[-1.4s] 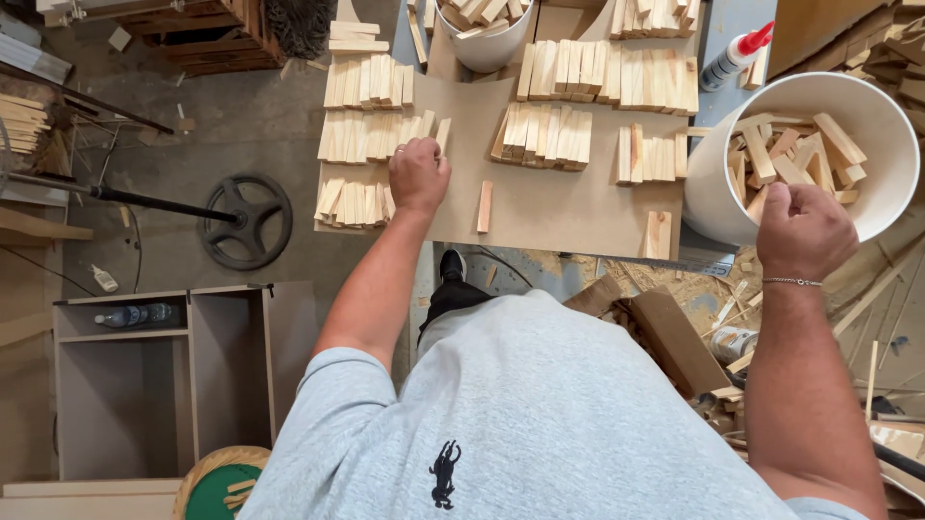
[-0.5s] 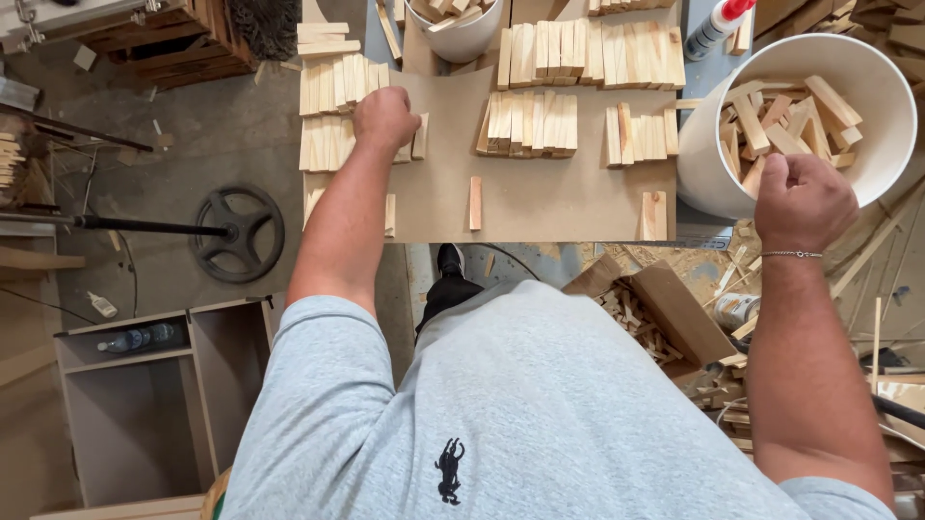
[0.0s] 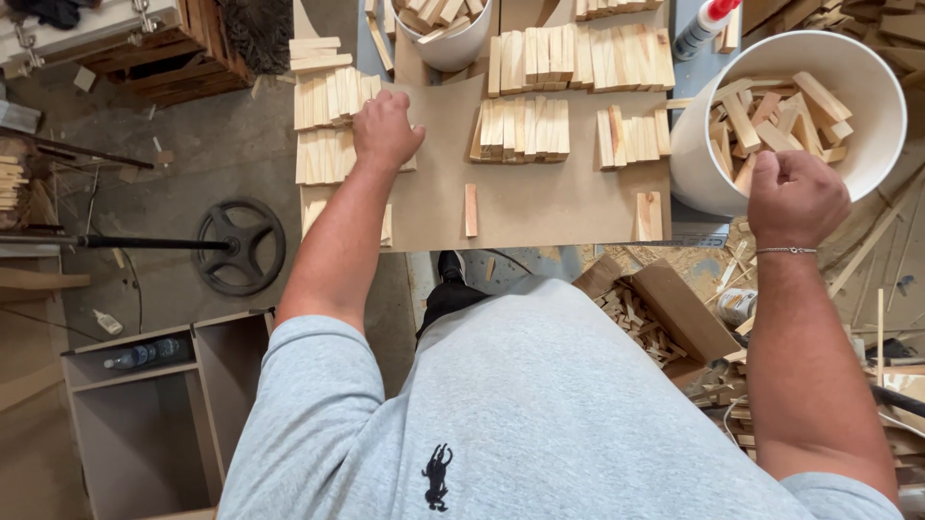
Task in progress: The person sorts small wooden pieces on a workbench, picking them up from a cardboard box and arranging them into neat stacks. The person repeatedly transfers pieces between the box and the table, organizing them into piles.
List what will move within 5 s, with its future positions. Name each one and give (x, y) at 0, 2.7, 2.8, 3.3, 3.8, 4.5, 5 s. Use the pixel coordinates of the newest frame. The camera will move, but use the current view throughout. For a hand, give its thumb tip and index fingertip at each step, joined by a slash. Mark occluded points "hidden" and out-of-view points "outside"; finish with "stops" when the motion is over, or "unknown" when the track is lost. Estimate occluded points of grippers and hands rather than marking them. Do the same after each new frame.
left hand: (421, 128)/(402, 112) (390, 242)/(379, 213) (389, 242)/(377, 211) (442, 235)/(445, 203) (478, 235)/(488, 220) (567, 365)/(572, 350) (588, 345)/(589, 333)
right hand: (771, 151)/(766, 169) (771, 195)/(768, 199) (739, 239)/(730, 244) (535, 437)/(543, 439) (545, 478)/(548, 477) (642, 471)/(640, 468) (618, 384)/(617, 388)

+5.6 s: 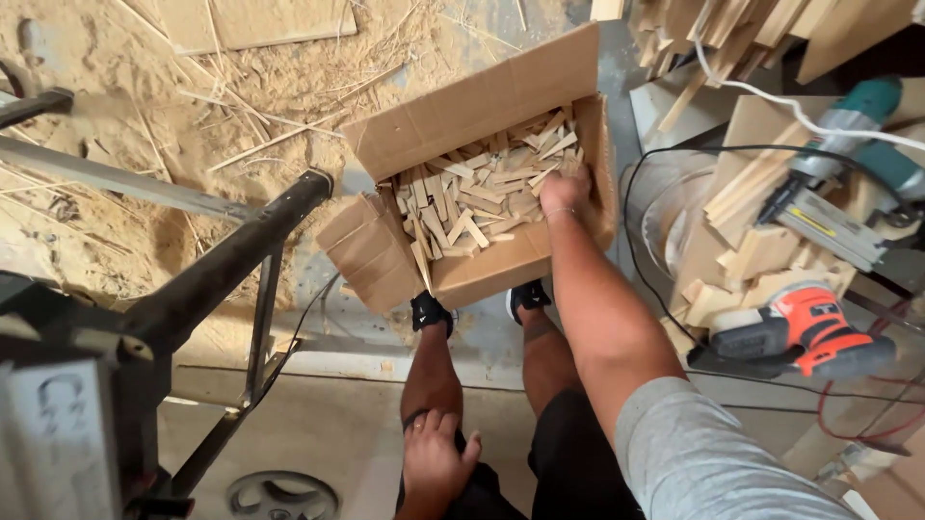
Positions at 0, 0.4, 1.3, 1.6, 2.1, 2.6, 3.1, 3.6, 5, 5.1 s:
left hand: (474, 435)/(455, 428) (479, 425)/(460, 418) (485, 425)/(463, 424) (487, 424)/(468, 416) (488, 423)/(474, 411) (485, 211)/(478, 189) (519, 176)/(506, 159) (493, 172)/(480, 163) (504, 185)/(487, 172) (501, 191)/(483, 175)
right hand: (558, 174)/(573, 162) (562, 169)/(576, 157) (539, 167)/(568, 163) (534, 165)/(559, 162) (498, 187)/(525, 178) (486, 216)/(510, 197) (495, 208)/(514, 183) (502, 196)/(518, 184) (477, 205)/(499, 201) (480, 203)/(495, 199)

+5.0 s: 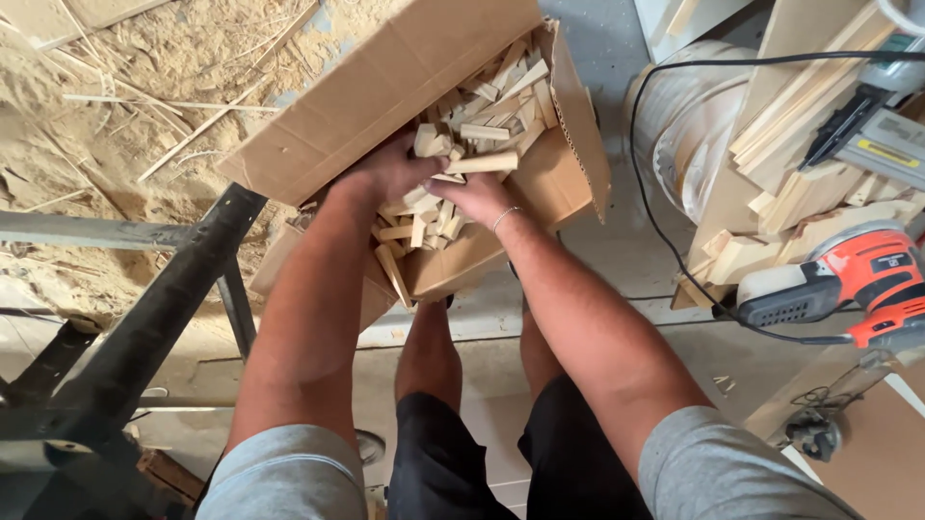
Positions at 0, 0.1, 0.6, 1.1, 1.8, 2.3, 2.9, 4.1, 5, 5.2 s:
open cardboard box of wood pieces: (448, 144) (450, 146) (441, 144) (444, 146) (438, 150) (431, 154) (440, 161) (435, 185) stops
bunch of small wooden pieces: hidden hidden (435, 205) (430, 174) (424, 189) (411, 189) (433, 211) (430, 227) (450, 267) (461, 367)
left hand: (448, 161)/(431, 138) (447, 168)/(427, 142) (443, 217)/(427, 191) (435, 169)/(396, 142) (422, 187)/(405, 166) (425, 188)/(400, 158) (435, 218)/(401, 181) (436, 231)/(408, 203) (463, 309)/(419, 257) (477, 429)/(422, 352)
right hand: (415, 197)/(452, 174) (424, 188)/(450, 169) (419, 226)/(431, 179) (428, 164)/(459, 159) (420, 168)/(452, 166) (410, 169)/(441, 177) (398, 189)/(452, 183) (421, 206)/(435, 199) (426, 262)/(431, 243) (425, 355)/(428, 317)

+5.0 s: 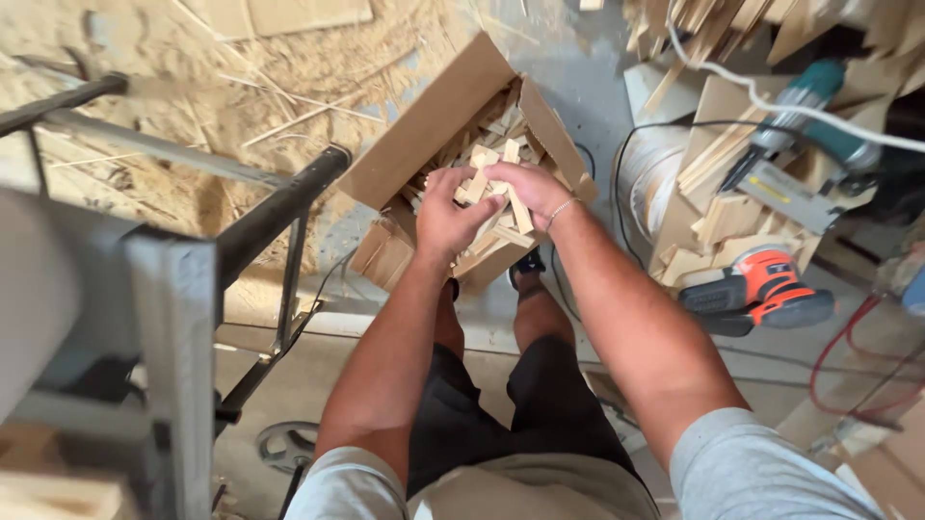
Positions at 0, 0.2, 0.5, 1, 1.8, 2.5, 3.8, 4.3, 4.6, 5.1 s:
bunch of small wooden pieces: (494, 185) (502, 204) (505, 256) outside outside outside stops
left hand: (500, 204)/(477, 176) (509, 236)/(483, 200) (512, 366)/(468, 300) outside outside outside outside outside outside outside
right hand: (484, 173)/(483, 173) (487, 195)/(485, 191) (470, 286)/(475, 269) outside outside outside outside outside outside outside

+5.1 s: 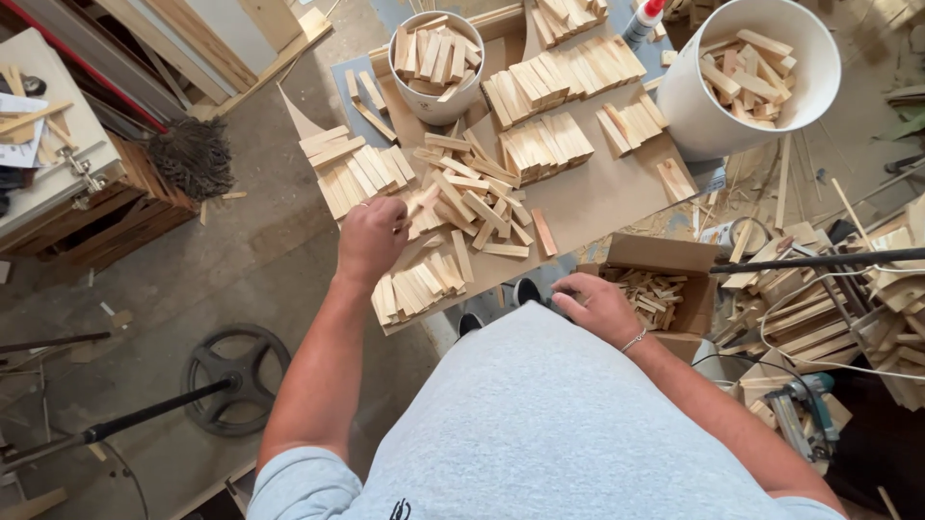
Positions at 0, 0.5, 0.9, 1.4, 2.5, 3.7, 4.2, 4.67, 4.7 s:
brown-streaked wooden wedge: hidden (483, 249) (501, 264) (590, 203) (583, 131) stops
left hand: (407, 227)/(402, 218) (469, 263)/(461, 255) (469, 253)/(482, 245) (550, 254)/(543, 243) (499, 274)/(500, 285) (513, 283)/(513, 287) (455, 279)/(456, 287) (464, 259)/(461, 267) (466, 258)/(463, 265)
right hand: (555, 295)/(552, 287) (522, 261)/(519, 214) (531, 262)/(519, 257) (613, 212)/(612, 207) (622, 143)/(606, 125) (608, 151)/(602, 141) (575, 201)/(580, 192) (557, 240)/(562, 224) (562, 238)/(564, 223)

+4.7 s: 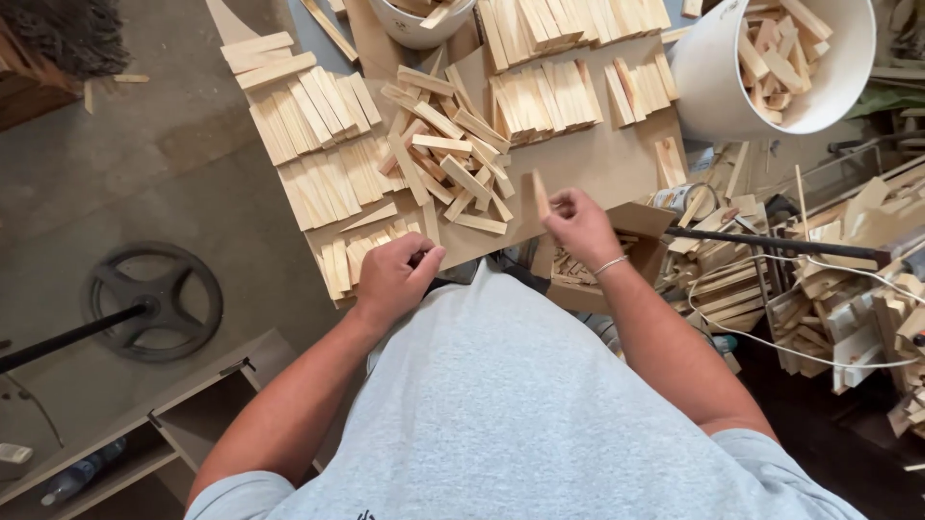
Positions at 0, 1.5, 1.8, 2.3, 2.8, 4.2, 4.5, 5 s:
reddish wooden wedge: (541, 198) (592, 184) (588, 181) (577, 190) (591, 190) stops
pale wooden wedge: (480, 224) (600, 184) (601, 185) (607, 183) (620, 177) (674, 162) stops
left hand: (442, 249)/(436, 254) (605, 224)/(609, 179) (609, 216)/(614, 189) (598, 222)/(599, 197) (608, 223)/(614, 196) (603, 231)/(613, 201) (539, 214)/(550, 197) (548, 208)/(535, 197)
right hand: (546, 224)/(549, 205) (629, 195)/(616, 189) (626, 204)/(619, 186) (627, 198)/(620, 196) (625, 201)/(630, 189) (670, 191)/(684, 173) (651, 193)/(665, 172) (602, 212)/(600, 196)

